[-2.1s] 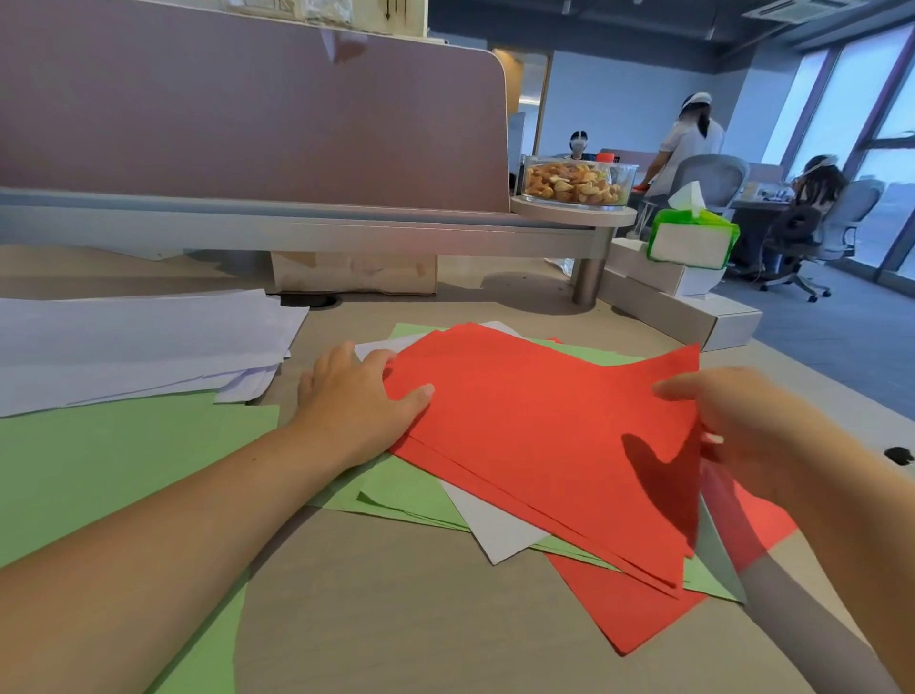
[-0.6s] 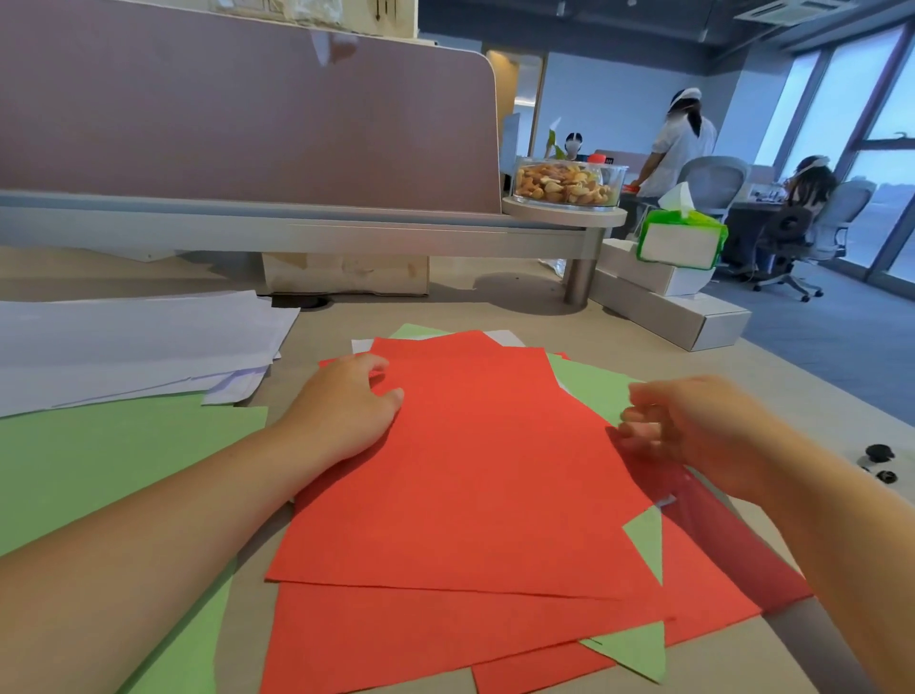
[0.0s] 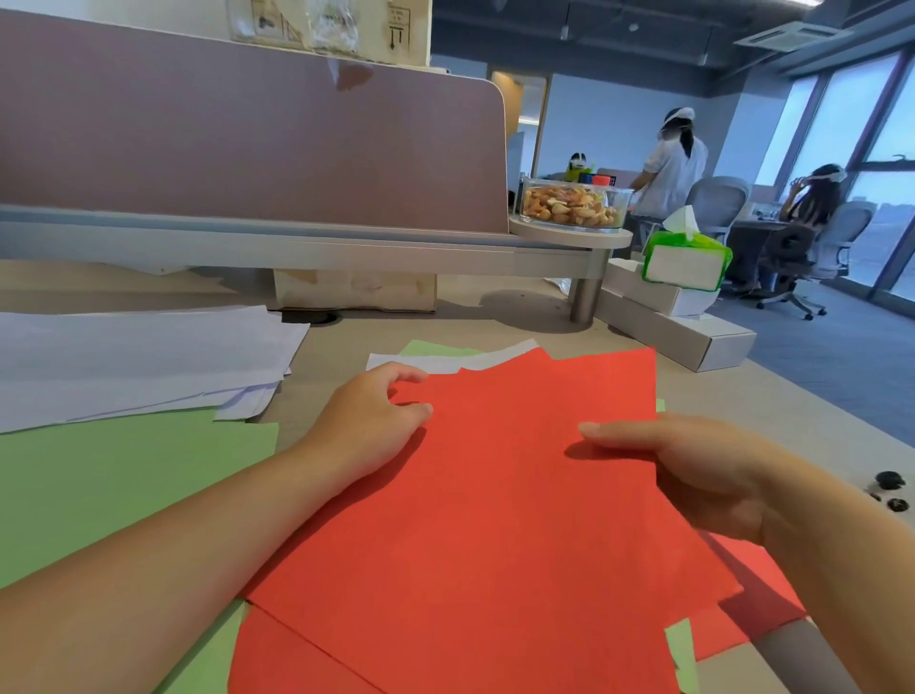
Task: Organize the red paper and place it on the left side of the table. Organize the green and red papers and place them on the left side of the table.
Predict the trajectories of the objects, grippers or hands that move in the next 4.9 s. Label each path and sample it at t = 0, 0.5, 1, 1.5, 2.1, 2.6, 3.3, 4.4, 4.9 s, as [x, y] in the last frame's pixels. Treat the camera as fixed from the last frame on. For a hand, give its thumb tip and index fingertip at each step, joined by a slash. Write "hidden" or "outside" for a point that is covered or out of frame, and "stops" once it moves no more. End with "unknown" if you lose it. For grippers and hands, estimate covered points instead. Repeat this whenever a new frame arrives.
stack of red paper: [493, 529] [540, 463] [548, 466] [331, 454] [126, 415] outside outside hidden hidden
white paper sheet: [450, 362] [432, 266] [404, 313] [95, 337] [125, 359] stops
left hand: [427, 402]/[433, 374] [428, 387]/[420, 365] [403, 331]/[402, 345] [62, 394]/[69, 388] [94, 338]/[122, 351] outside outside unknown
right hand: [574, 450]/[554, 461] [610, 421]/[592, 406] [627, 427]/[600, 419] [426, 408]/[414, 407] [293, 278]/[287, 287] [134, 234]/[133, 180] outside unknown

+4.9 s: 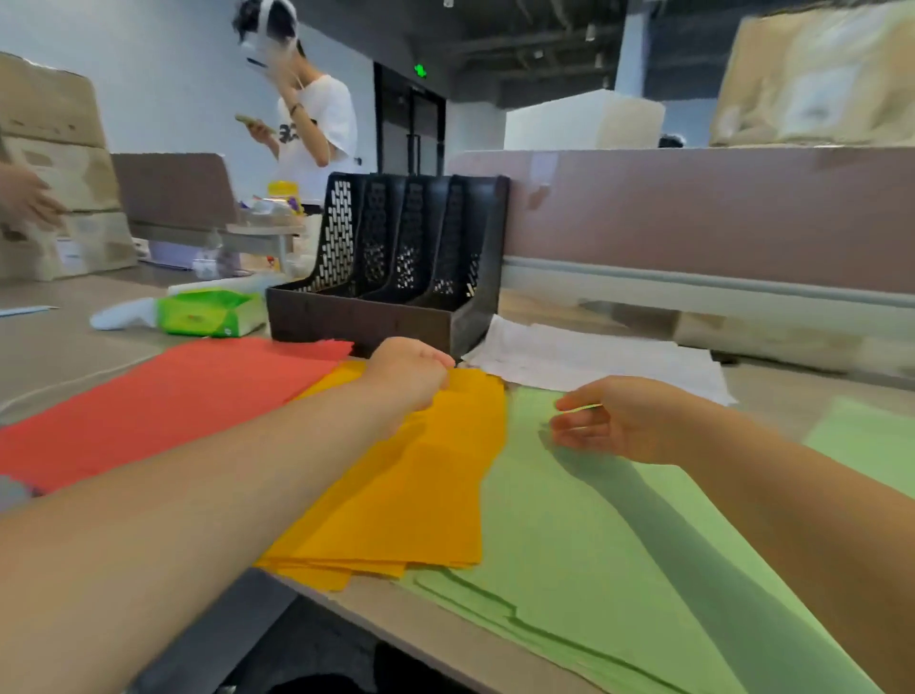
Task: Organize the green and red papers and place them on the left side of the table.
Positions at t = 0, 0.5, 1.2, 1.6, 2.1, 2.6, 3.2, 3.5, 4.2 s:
thin bunch of green paper: [865, 444] outside outside outside outside outside outside outside [831, 351]
single red paper sheet: outside outside outside outside outside outside outside outside [582, 293]
left hand: [440, 380]/[457, 368] outside/[900, 459] [858, 449]/[836, 447] outside/[914, 454] outside outside outside outside [569, 386]/[572, 381]
right hand: [564, 409]/[556, 413] outside outside outside outside outside outside outside [779, 392]/[769, 396]

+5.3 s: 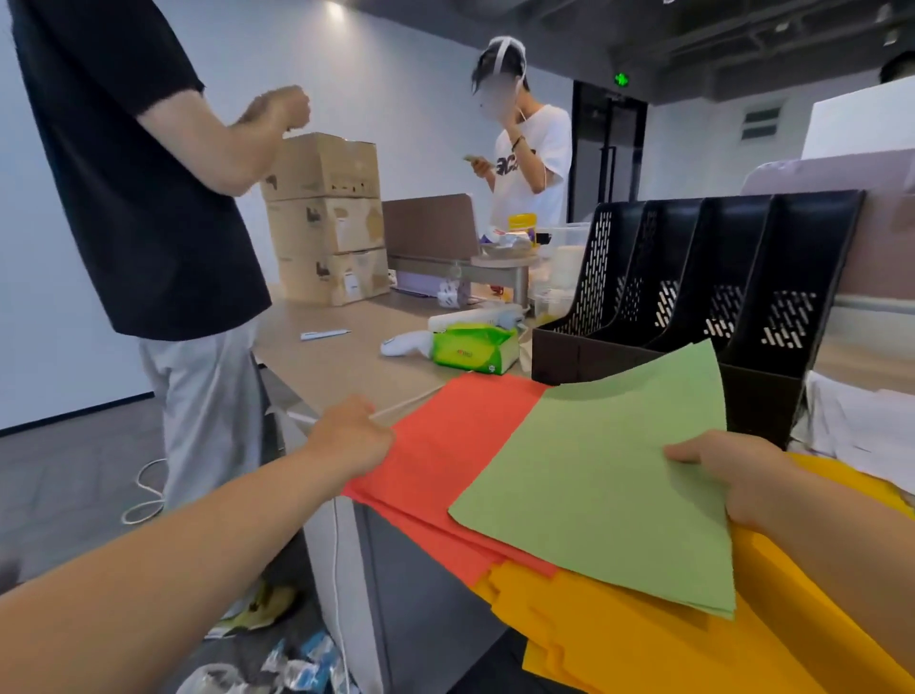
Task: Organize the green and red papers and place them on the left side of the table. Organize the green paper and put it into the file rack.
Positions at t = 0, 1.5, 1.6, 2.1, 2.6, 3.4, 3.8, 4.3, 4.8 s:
thin bunch of green paper: [615, 479] outside outside outside outside hidden hidden hidden hidden
single red paper sheet: [450, 451] outside stops
left hand: [386, 430]/[382, 417] outside outside outside outside outside outside outside unknown
right hand: [651, 452]/[676, 456] outside outside outside outside unknown

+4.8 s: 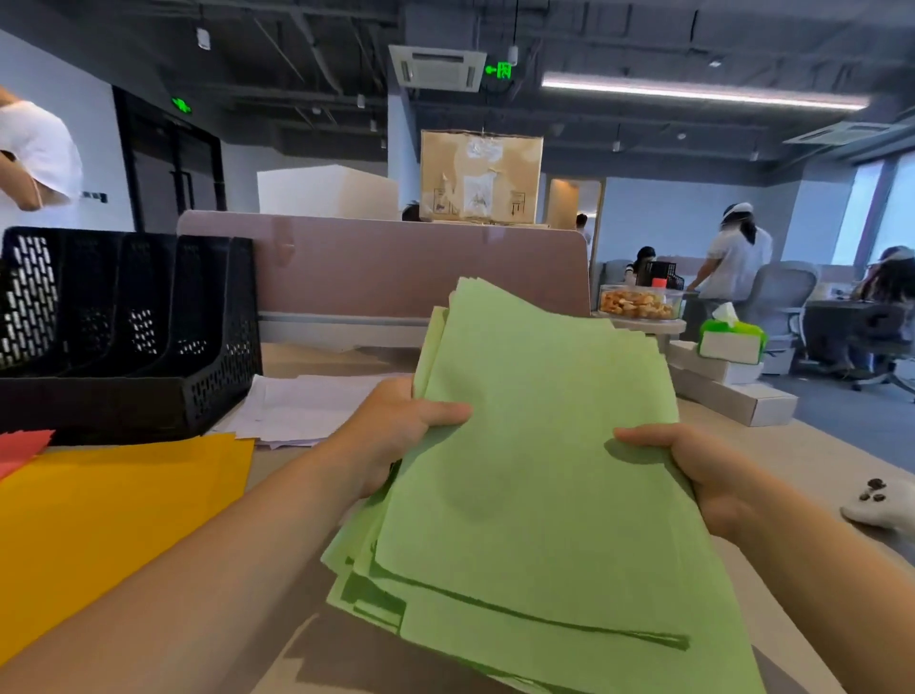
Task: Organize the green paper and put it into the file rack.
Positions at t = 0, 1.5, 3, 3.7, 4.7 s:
thick stack of green paper: [536, 486] [461, 308] [385, 327] [404, 350] [398, 384]
left hand: [469, 415]/[469, 404] [412, 239]/[410, 231] [276, 318]/[270, 305] [312, 364]/[305, 337] [317, 349]/[301, 339]
right hand: [606, 447]/[595, 456] [526, 258]/[511, 245] [486, 364]/[475, 344] [483, 361]/[475, 362] [467, 362]/[460, 352]

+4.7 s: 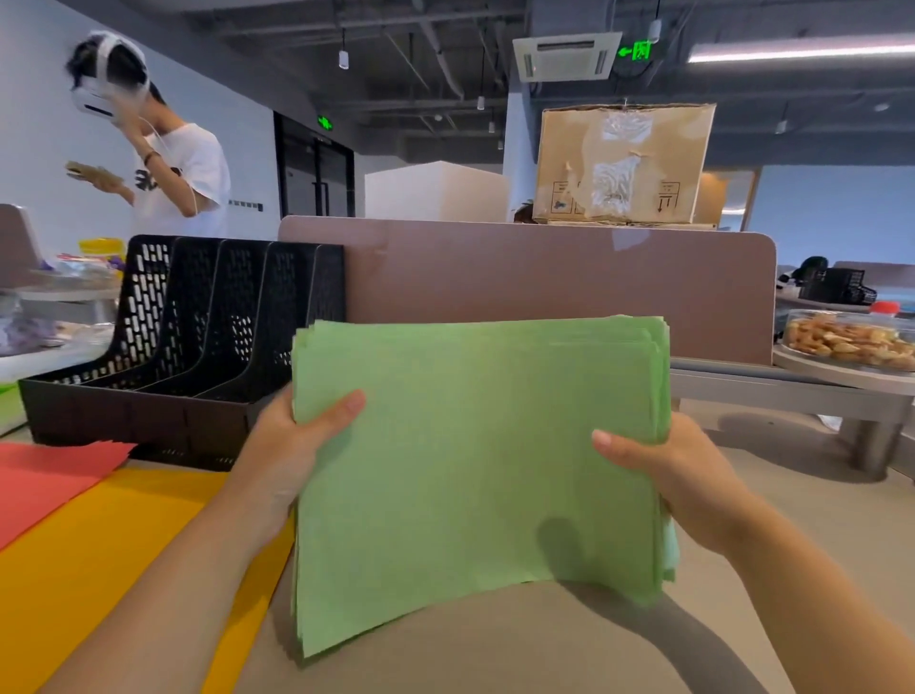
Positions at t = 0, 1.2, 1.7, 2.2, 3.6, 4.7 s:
thick stack of green paper: [483, 465] [500, 437] [498, 444] [492, 449] [517, 418] [472, 376]
left hand: [375, 406]/[362, 384] [392, 420]/[386, 394] [383, 401]/[338, 332] [375, 384]/[351, 314] [392, 416]/[388, 386] [376, 327]/[366, 308]
right hand: [590, 437]/[578, 415] [608, 431]/[599, 410] [626, 387]/[636, 347] [621, 390]/[623, 322] [635, 421]/[625, 404] [578, 424]/[565, 408]

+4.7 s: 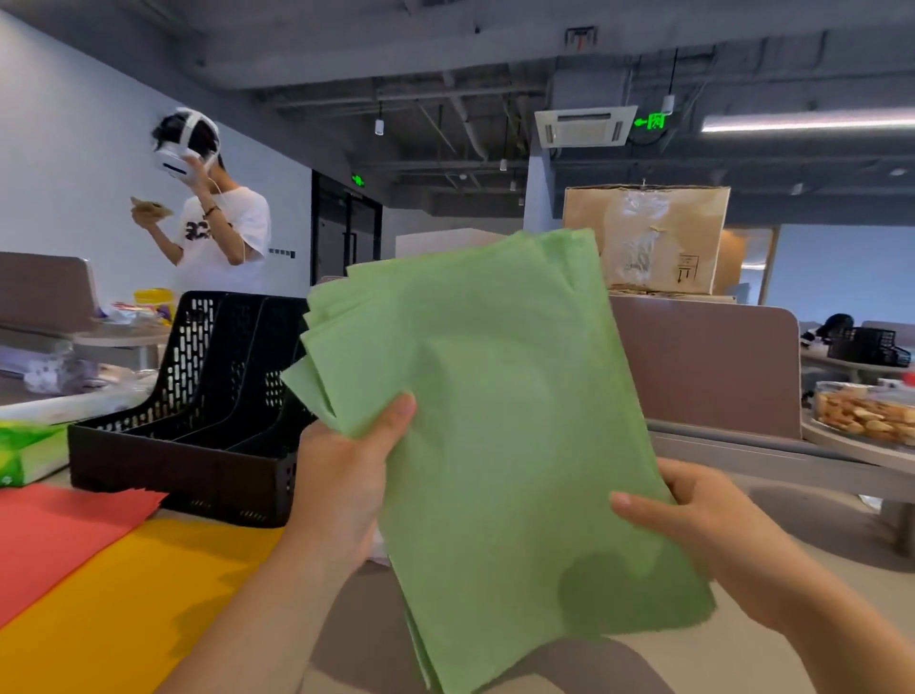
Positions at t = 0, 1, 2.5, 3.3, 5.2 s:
thick stack of green paper: [500, 451] [597, 475] [551, 534] [542, 483] [311, 342]
left hand: [412, 400]/[403, 381] [555, 320]/[545, 308] [453, 497]/[437, 472] [443, 475]/[434, 458] [270, 389]/[284, 397]
right hand: [605, 504]/[591, 485] [681, 386]/[663, 381] [684, 504]/[652, 481] [660, 499]/[644, 496] [343, 292]/[343, 298]

